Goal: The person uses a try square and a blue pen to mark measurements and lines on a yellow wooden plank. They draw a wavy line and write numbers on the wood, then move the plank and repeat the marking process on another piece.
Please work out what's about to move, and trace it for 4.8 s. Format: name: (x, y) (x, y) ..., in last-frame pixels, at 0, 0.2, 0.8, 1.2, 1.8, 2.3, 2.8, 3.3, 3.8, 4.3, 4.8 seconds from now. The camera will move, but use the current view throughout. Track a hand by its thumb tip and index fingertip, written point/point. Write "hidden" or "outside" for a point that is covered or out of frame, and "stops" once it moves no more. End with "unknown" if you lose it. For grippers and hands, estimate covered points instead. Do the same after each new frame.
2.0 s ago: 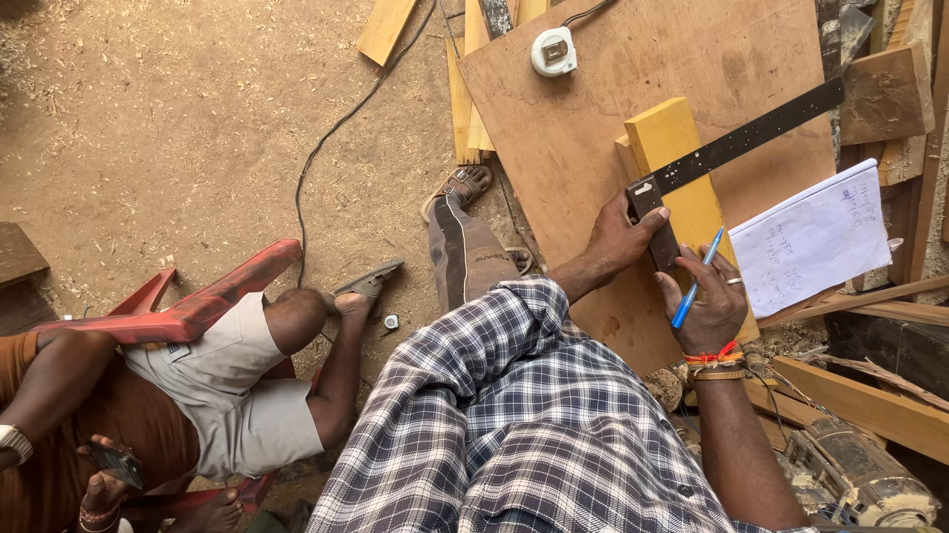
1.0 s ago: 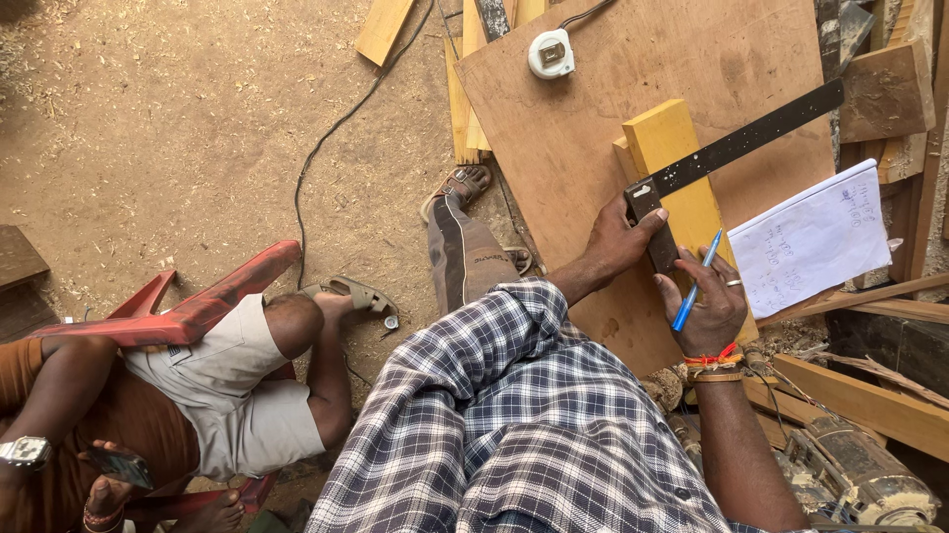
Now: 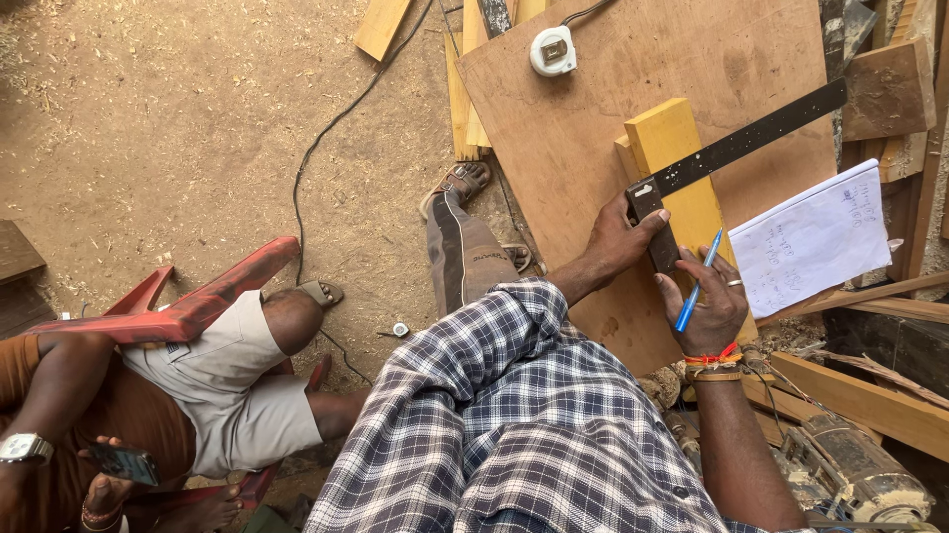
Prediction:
black try square: (740, 142) (740, 143) (749, 143) (736, 137) (719, 147) (753, 129) (691, 256) (679, 323) stops
blue pen: (698, 280) (697, 282) (734, 167) (716, 138) (755, 119) (706, 139) (811, 214) (719, 361) (732, 372) (734, 357) (730, 361)
yellow wooden plank: (692, 216) (692, 216) (692, 216) (692, 216) (692, 216) (692, 216) (692, 216) (667, 235) (689, 258) (696, 252) (683, 253)
left hand: (663, 214)/(655, 201) (663, 213)/(658, 201) (665, 214)/(654, 199) (666, 212)/(654, 199) (664, 211)/(652, 198) (664, 211)/(654, 198) (625, 253)/(624, 239) (633, 163)/(630, 122) (691, 138)/(637, 130) (713, 127)/(660, 123) (687, 121)/(640, 108)
right hand: (661, 277)/(679, 264) (664, 277)/(679, 266) (693, 165)/(688, 163) (687, 144)/(690, 151) (709, 128)/(708, 147) (674, 145)/(681, 152) (811, 195)/(800, 186) (713, 343)/(729, 350) (730, 354)/(742, 362) (747, 344)/(743, 349) (747, 346)/(731, 356)

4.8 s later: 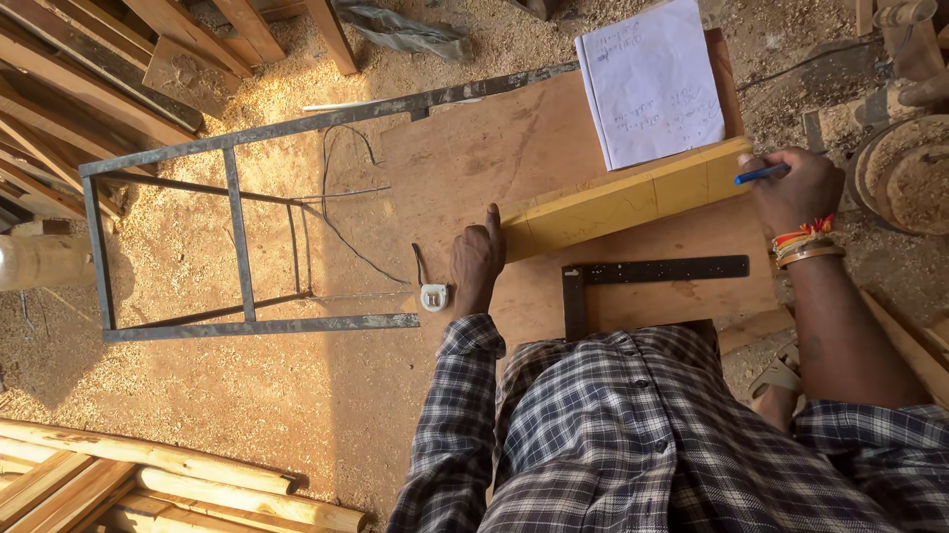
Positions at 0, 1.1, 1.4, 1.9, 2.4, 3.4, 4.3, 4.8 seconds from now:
blue pen: (765, 173) (631, 211) (761, 262) (842, 322) (738, 241) (423, 349) (158, 408) (48, 343)
yellow wooden plank: (626, 201) (600, 227) (688, 264) (788, 240) (651, 226) hidden hidden hidden
tan wooden plank: (608, 182) (608, 182) (597, 209) (542, 195) (420, 129) (361, 218) hidden hidden
left hand: (496, 213)/(487, 235) (482, 204)/(476, 190) (542, 221)/(533, 188) (507, 245)/(481, 190) (444, 158)/(390, 139) (432, 496)/(440, 490) (157, 509)/(167, 502) (91, 458)/(99, 459)
right hand: (745, 157)/(762, 168) (626, 244)/(615, 195) (723, 303)/(738, 244) (793, 320)/(819, 270) (698, 271)/(722, 214) (416, 361)/(405, 349) (151, 418)/(159, 410) (38, 351)/(55, 347)

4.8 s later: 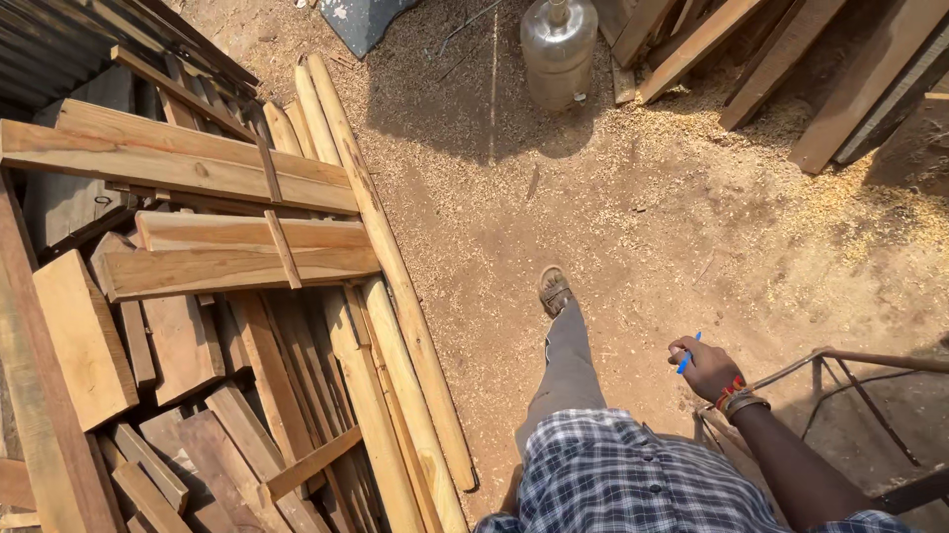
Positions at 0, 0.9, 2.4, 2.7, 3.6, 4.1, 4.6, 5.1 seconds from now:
blue pen: (690, 352) outside outside outside outside outside outside outside
left hand: (538, 458)/(543, 468) (409, 122)/(420, 133) outside outside outside outside outside outside
right hand: (672, 347)/(672, 349) outside outside outside outside outside outside outside

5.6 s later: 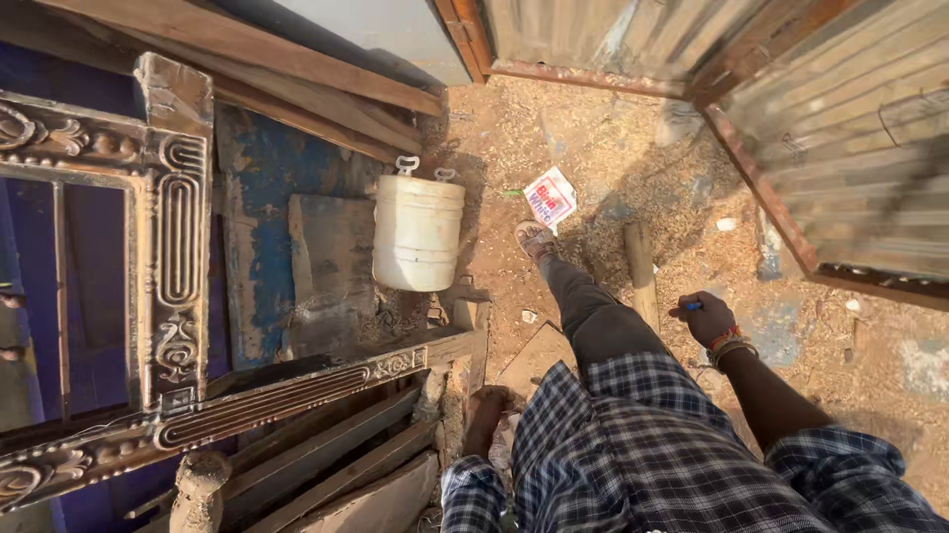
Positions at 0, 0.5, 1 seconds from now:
blue pen: (692, 305) outside outside
left hand: (508, 381)/(515, 383) (637, 442)/(630, 442) outside/(934, 438)
right hand: (672, 307)/(677, 305) (849, 521)/(840, 520) outside

